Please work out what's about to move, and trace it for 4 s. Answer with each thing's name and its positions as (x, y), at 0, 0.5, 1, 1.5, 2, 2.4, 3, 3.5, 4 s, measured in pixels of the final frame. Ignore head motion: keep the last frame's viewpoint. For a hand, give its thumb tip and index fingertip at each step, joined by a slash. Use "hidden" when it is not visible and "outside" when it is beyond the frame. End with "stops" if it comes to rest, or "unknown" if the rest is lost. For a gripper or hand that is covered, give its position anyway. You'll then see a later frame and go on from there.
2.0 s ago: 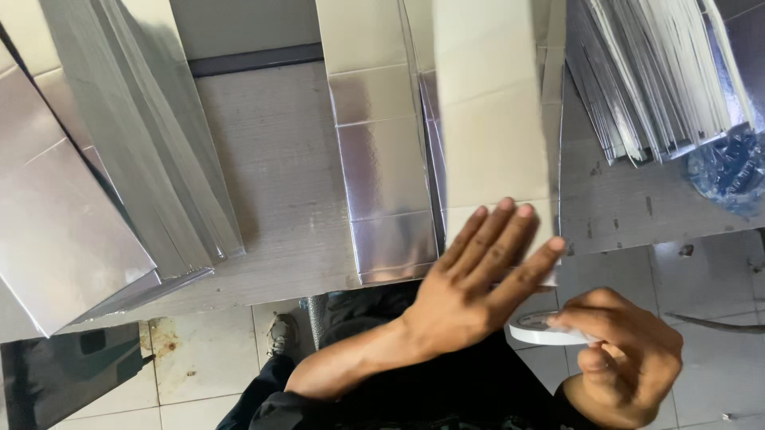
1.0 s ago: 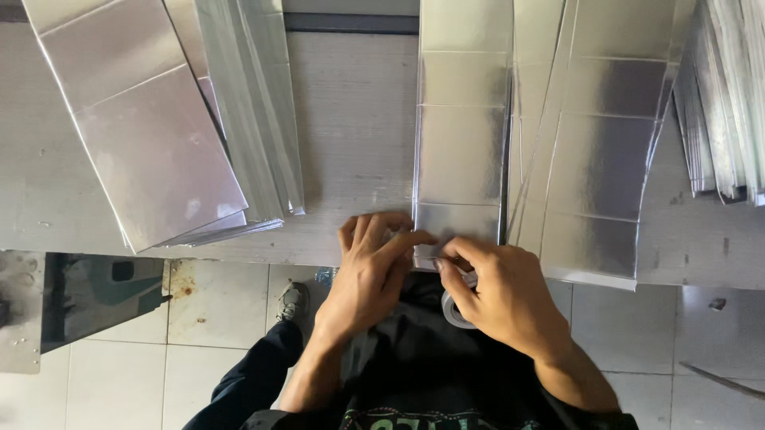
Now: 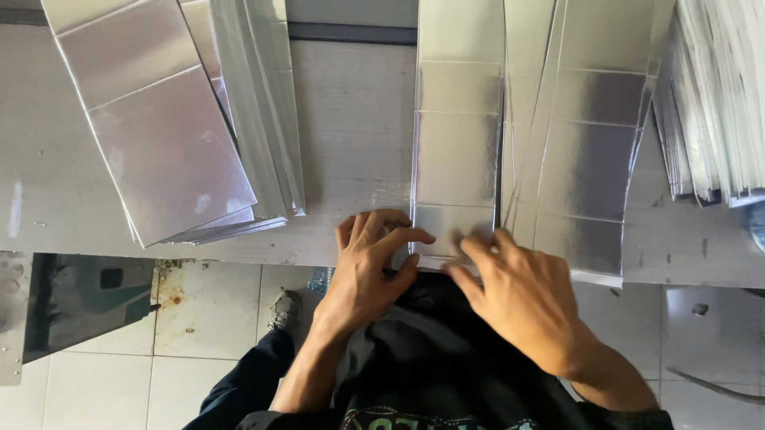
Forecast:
white tape roll: (497, 286) (539, 273) (534, 275) (534, 276) (525, 272) (521, 263) (529, 283) (596, 313) (629, 330)
creased silver card sheet: (459, 122) (459, 122) (459, 122) (459, 122) (460, 118) (461, 105) (465, 107) (462, 108) (592, 123)
left hand: (416, 257)/(429, 239) (416, 259)/(430, 233) (418, 262)/(431, 231) (431, 252)/(429, 234) (439, 265)/(449, 233) (438, 251)/(447, 215) (496, 237)/(496, 187) (471, 257)/(486, 217) (608, 278)/(634, 255)
right hand: (450, 267)/(459, 234) (500, 268)/(532, 274) (484, 261)/(534, 278) (486, 266)/(537, 286) (483, 268)/(529, 273) (480, 256)/(521, 259) (512, 250)/(526, 275) (647, 324)/(613, 298) (691, 319)/(651, 318)

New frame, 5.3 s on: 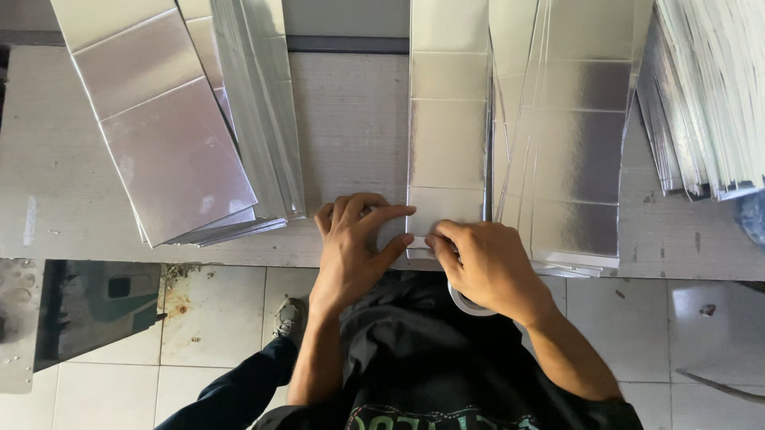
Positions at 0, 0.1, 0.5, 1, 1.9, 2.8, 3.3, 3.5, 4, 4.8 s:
white tape roll: (473, 301) (473, 301) (491, 291) (513, 279) (512, 252) (526, 309) (584, 305) (592, 305) (600, 322) (450, 296)
creased silver card sheet: (448, 112) (448, 112) (448, 112) (448, 112) (448, 112) (448, 112) (453, 107) (467, 95) (578, 123) (579, 123)
left hand: (411, 240)/(411, 212) (413, 241)/(411, 212) (413, 242)/(416, 217) (411, 242)/(416, 218) (442, 239)/(428, 220) (489, 235)/(490, 187) (471, 244)/(480, 227) (476, 220)/(496, 193) (578, 267)/(607, 248) (395, 235)/(418, 225)
right hand: (434, 241)/(441, 248) (434, 241)/(441, 248) (429, 243)/(449, 239) (487, 246)/(509, 261) (476, 246)/(514, 262) (492, 284)/(524, 306) (600, 285)/(589, 306) (609, 288)/(602, 315) (631, 337)/(599, 282) (421, 241)/(428, 246)

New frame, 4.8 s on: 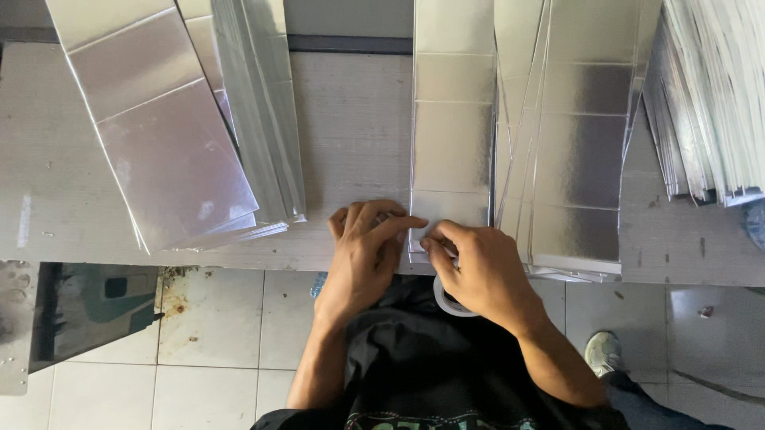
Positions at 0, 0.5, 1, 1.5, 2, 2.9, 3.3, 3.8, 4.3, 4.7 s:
white tape roll: (455, 300) (451, 298) (514, 262) (526, 257) (522, 257) (526, 279) (574, 312) (594, 328) (570, 321) (470, 300)
creased silver card sheet: (453, 113) (453, 113) (453, 113) (453, 113) (453, 113) (453, 113) (457, 109) (545, 107) (586, 121) (586, 121)
left hand: (400, 238)/(424, 228) (416, 247)/(423, 223) (415, 245)/(427, 227) (417, 247)/(427, 227) (454, 243)/(434, 229) (497, 237)/(497, 187) (480, 256)/(496, 202) (561, 247)/(583, 217) (547, 264)/(569, 229) (401, 241)/(419, 230)
right hand: (427, 244)/(433, 249) (422, 242)/(433, 247) (501, 258)/(516, 253) (484, 247)/(530, 267) (481, 250)/(527, 268) (509, 244)/(521, 263) (581, 298)/(589, 321) (630, 326)/(620, 329) (581, 305)/(558, 277) (444, 255)/(451, 263)

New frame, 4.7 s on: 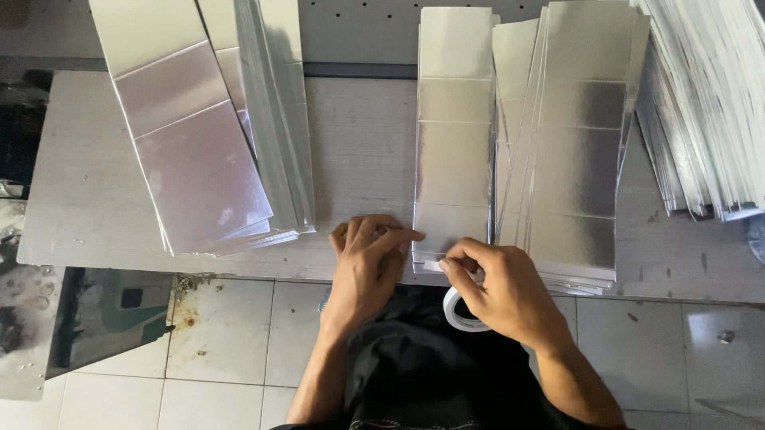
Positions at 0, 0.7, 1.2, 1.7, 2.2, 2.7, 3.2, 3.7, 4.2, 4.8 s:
white tape roll: (469, 307) (461, 306) (488, 294) (519, 281) (521, 273) (518, 269) (519, 267) (517, 288) (578, 321) (617, 356)
creased silver card sheet: (454, 131) (454, 131) (454, 131) (454, 131) (454, 131) (454, 131) (454, 131) (454, 131) (458, 131) (496, 126)
left hand: (403, 251)/(420, 240) (418, 256)/(419, 239) (419, 256)/(423, 241) (417, 254)/(426, 240) (418, 253)/(427, 239) (443, 255)/(430, 241) (432, 253)/(428, 245) (490, 246)/(490, 201) (464, 248)/(480, 227) (485, 243)/(503, 222)
right hand: (444, 263)/(450, 272) (434, 258)/(439, 263) (457, 257)/(468, 254) (499, 259)/(531, 273) (478, 254)/(528, 275) (473, 262)/(530, 280) (478, 260)/(529, 277) (513, 252)/(517, 269) (612, 308)/(606, 322) (671, 352)/(657, 312)

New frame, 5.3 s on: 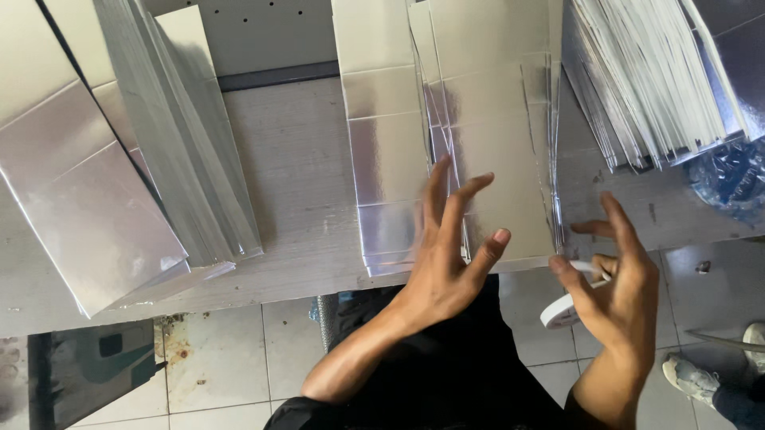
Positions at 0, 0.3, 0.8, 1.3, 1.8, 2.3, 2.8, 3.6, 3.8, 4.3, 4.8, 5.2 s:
white tape roll: (574, 303) (563, 291) (555, 291) (561, 280) (493, 275) (380, 216) stops
stack of silver card sheets: (493, 129) (498, 126) (507, 130) (502, 129) (502, 129) (502, 129) (504, 128) (515, 117) (520, 117) (518, 119) (552, 96) (482, 142)
left hand: (504, 235)/(490, 180) (498, 223)/(476, 179) (494, 229)/(477, 186) (485, 241)/(467, 194) (464, 265)/(472, 235) (401, 220)/(385, 173) (498, 263)/(468, 208) (519, 274)/(497, 228) (516, 274)/(491, 225) (505, 266)/(481, 224) (521, 257)/(523, 194) (414, 146)/(490, 72)
right hand: (555, 261)/(611, 193) (582, 237)/(591, 188) (547, 239)/(580, 193) (561, 253)/(613, 205) (600, 329)/(630, 211) (549, 227)/(583, 191) (579, 178)/(584, 163) (529, 187)/(575, 146) (536, 181)/(564, 160) (524, 180)/(560, 159) (603, 205)/(657, 163) (572, 208)/(580, 138)

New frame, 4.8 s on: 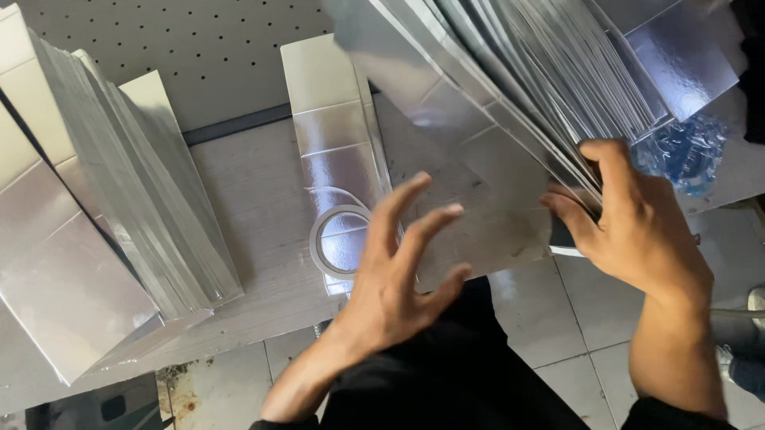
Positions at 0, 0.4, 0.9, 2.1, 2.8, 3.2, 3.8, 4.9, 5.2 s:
white tape roll: (344, 241) (344, 241) (344, 241) (344, 241) (344, 241) (344, 241) (344, 241) (355, 249) (411, 274)
stack of silver card sheets: (478, 113) (417, 165) (416, 150) (451, 172) (478, 156) (477, 128) (461, 116) (434, 124) (434, 124)
left hand: (468, 267)/(456, 210) (361, 176)/(412, 102) (325, 151)/(315, 48) (325, 155)/(319, 86) (433, 51)/outside (480, 267)/(534, 231) (498, 230)/(525, 199) (356, 298)/(317, 260) (359, 293)/(326, 260)
right hand: (547, 205)/(585, 160) (520, 212)/(511, 148) (537, 208)/(521, 147) (549, 229)/(607, 173) (526, 268)/(555, 228) (498, 249)/(522, 225) (526, 249)/(534, 198) (362, 224)/(372, 218) (408, 247)/(414, 238)

